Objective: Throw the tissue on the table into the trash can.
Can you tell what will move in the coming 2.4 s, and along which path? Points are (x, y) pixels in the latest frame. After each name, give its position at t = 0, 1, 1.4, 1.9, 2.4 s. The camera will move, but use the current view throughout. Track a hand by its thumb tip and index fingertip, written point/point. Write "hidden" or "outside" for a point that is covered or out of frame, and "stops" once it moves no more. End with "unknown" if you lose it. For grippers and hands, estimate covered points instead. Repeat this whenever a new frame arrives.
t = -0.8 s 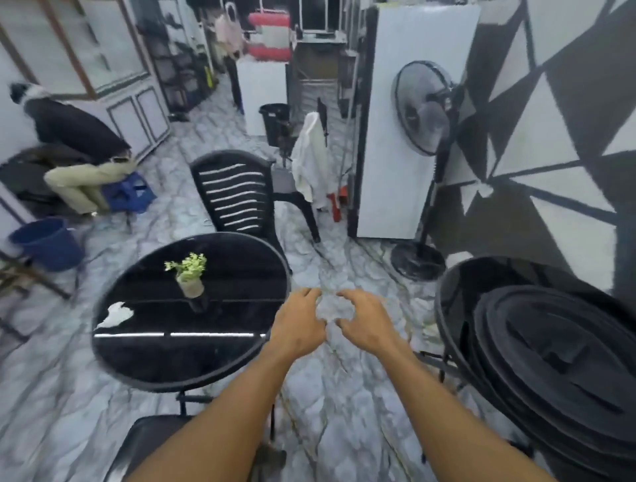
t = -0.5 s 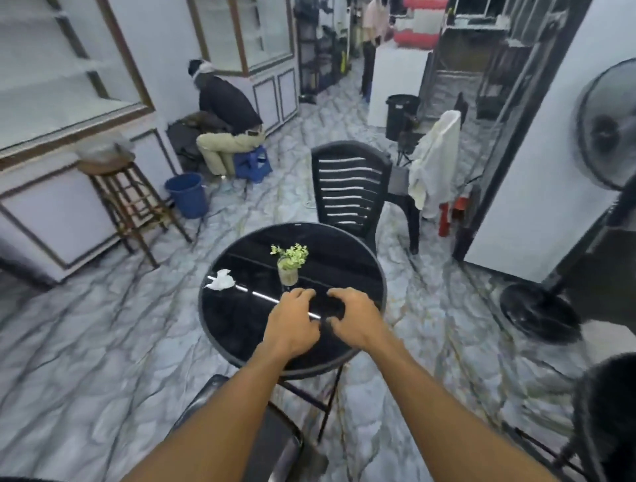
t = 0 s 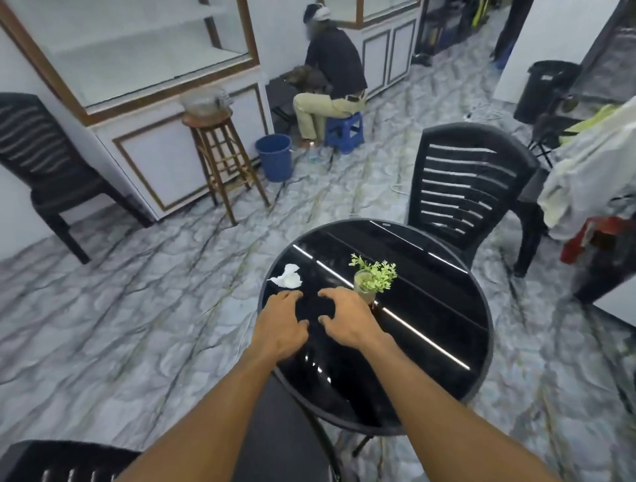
crumpled white tissue: (287, 277) (313, 297) (420, 416) hidden hidden
left hand: (307, 320)/(300, 290) (308, 297)/(313, 295) (407, 412)/(416, 409) outside unknown
right hand: (319, 317)/(321, 289) (319, 298)/(312, 298) (434, 426)/(422, 422) unknown

